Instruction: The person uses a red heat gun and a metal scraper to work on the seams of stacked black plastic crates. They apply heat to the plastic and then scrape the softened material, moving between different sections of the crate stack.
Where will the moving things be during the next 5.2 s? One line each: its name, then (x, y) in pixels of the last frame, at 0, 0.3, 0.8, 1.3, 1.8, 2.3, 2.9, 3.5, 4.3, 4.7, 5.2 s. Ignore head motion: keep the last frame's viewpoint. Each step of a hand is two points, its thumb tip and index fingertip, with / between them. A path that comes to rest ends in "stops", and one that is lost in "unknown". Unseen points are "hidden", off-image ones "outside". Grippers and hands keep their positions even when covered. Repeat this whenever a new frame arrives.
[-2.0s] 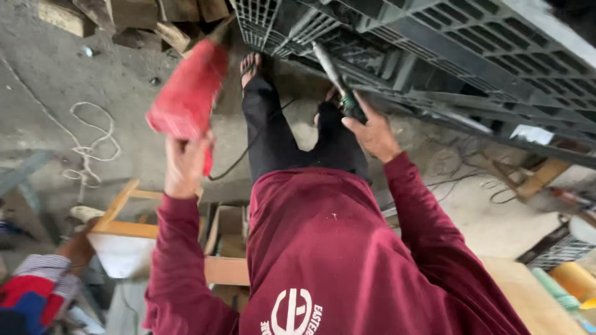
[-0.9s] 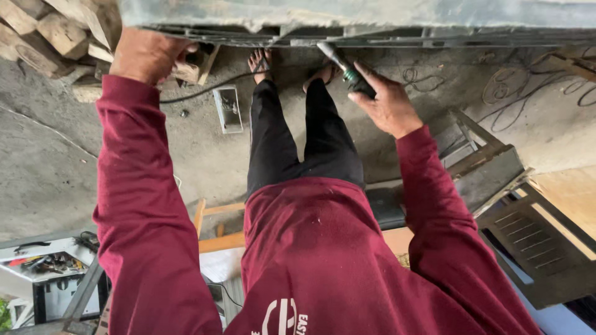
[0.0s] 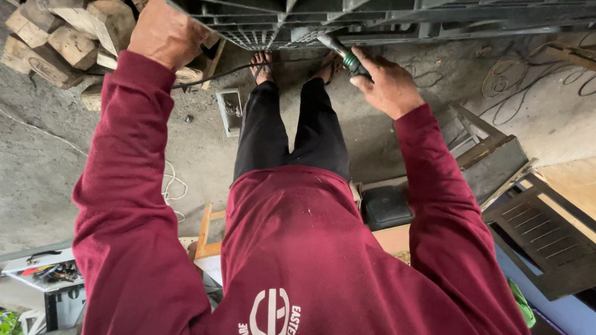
metal scraper with green and black handle: (346, 56) (344, 52) (353, 35) (346, 46) (348, 51) (346, 51) (344, 53) (341, 52) (343, 51) (339, 52) (337, 53)
left hand: (194, 33)/(197, 35) (194, 36)/(194, 32) (203, 46)/(201, 43) (199, 36)/(197, 35) (212, 25)/(202, 7) (186, 29)/(190, 25) (180, 20)/(184, 20) (184, 23)/(184, 23) (184, 19)/(182, 20) (170, 27)/(170, 20) (174, 17)/(173, 11)
right hand: (352, 82)/(355, 49) (352, 80)/(354, 47) (366, 57)/(365, 22) (357, 65)/(352, 36) (358, 73)/(359, 45) (355, 72)/(361, 47) (353, 75)/(359, 51) (350, 74)/(356, 48) (351, 73)/(358, 48) (347, 73)/(353, 47) (347, 75)/(353, 50)

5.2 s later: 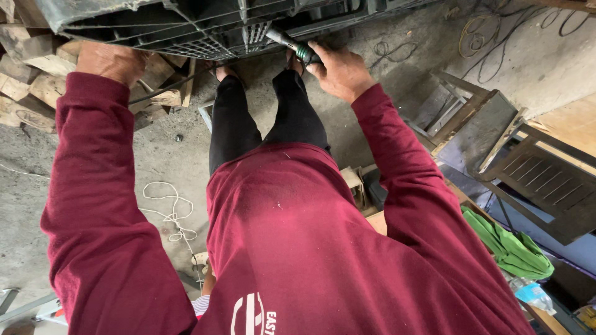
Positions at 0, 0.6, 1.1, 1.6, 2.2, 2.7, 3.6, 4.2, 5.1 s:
left hand: (138, 46)/(137, 40) (142, 51)/(144, 47) (154, 45)/(151, 46) (156, 51)/(158, 48) (158, 53)/(161, 45) (160, 50)/(160, 51) (162, 58)/(150, 38) (155, 52)/(155, 48) (155, 58)/(148, 52)
right hand: (311, 68)/(313, 43) (312, 68)/(314, 43) (314, 66)/(316, 41) (316, 66)/(319, 43) (313, 64)/(315, 40) (314, 59)/(307, 34) (315, 61)/(310, 36) (314, 48)/(323, 42) (310, 27)/(318, 16)

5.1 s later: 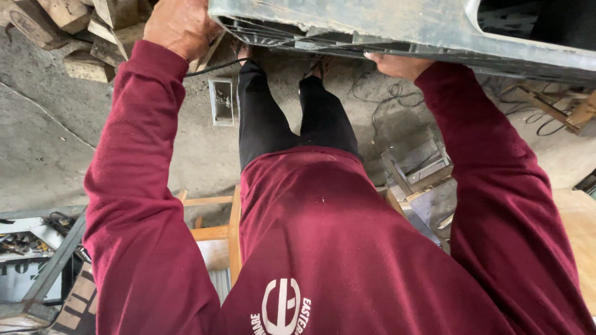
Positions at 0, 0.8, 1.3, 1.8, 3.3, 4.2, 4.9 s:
left hand: (211, 25)/(205, 16) (232, 18)/(215, 9) (228, 23)/(214, 11) (201, 27)/(193, 13) (198, 30)/(198, 26) (194, 33)/(197, 29) (187, 34)/(190, 36)
right hand: (373, 42)/(382, 33) (376, 49)/(395, 35) (370, 59)/(379, 19) (362, 46)/(370, 21) (363, 60)/(367, 46) (353, 56)/(356, 52) (374, 48)/(380, 44)

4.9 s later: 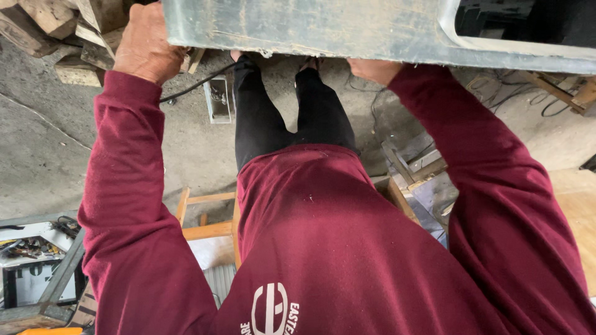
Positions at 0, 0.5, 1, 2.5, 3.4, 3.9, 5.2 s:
red heat gun: hidden hidden hidden hidden (203, 18) (205, 19) (173, 13)
left hand: (178, 30)/(180, 31) (179, 33)/(185, 24) (179, 31)/(185, 30) (193, 34)/(186, 14) (207, 31)/(197, 12) (212, 35)/(201, 13) (194, 40)/(194, 35)
right hand: (372, 39)/(378, 35) (363, 43)/(373, 34) (361, 40)/(370, 34) (378, 43)/(384, 37) (384, 44)/(391, 29) (415, 22)/(389, 26) (370, 49)/(374, 28)

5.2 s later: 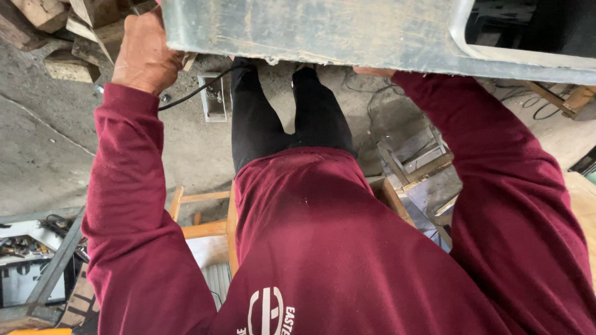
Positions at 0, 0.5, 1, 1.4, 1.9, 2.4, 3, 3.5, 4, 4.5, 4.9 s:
red heat gun: (159, 5) (158, 10) (157, 9) (162, 9) (170, 8) (168, 6) (168, 8) (150, 3) (167, 7) (182, 11) (179, 12)
left hand: (182, 32)/(181, 27) (186, 35)/(181, 23) (189, 28)/(180, 24) (193, 32)/(184, 24) (203, 30)/(188, 25) (206, 26)/(190, 25) (206, 27)/(186, 36) (184, 30)/(182, 29) (184, 38)/(183, 40) (194, 32)/(191, 30) (195, 35)/(190, 29)
right hand: (362, 46)/(366, 25) (364, 42)/(377, 49) (365, 42)/(377, 37) (364, 41)/(373, 27) (369, 49)/(385, 51) (363, 62)/(384, 49) (370, 44)/(382, 32) (369, 40)/(384, 42) (363, 56)/(370, 30) (379, 58)/(385, 35) (370, 66)/(380, 27)

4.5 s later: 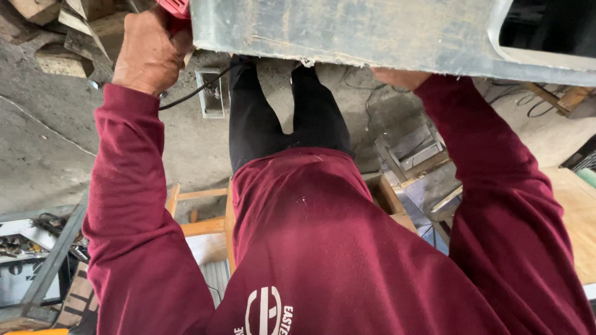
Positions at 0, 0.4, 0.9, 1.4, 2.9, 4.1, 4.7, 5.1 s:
red heat gun: (175, 7) (172, 9) (177, 12) (149, 23) (278, 83) (277, 81) (271, 93) (248, 77)
metal scraper with green and black handle: hidden hidden hidden hidden (332, 26) (327, 36) (324, 38) (320, 71)
left hand: (188, 29)/(185, 27) (189, 33)/(184, 26) (196, 32)/(186, 26) (169, 49)/(173, 65) (275, 123)/(260, 103) (275, 118)/(260, 101) (267, 129)/(254, 111) (252, 121)/(233, 100)
right hand: (376, 54)/(383, 30) (368, 62)/(378, 22) (378, 55)/(386, 20) (383, 56)/(369, 42) (340, 40)/(341, 15) (350, 63)/(345, 29) (346, 69)/(344, 34) (338, 108)/(341, 80)

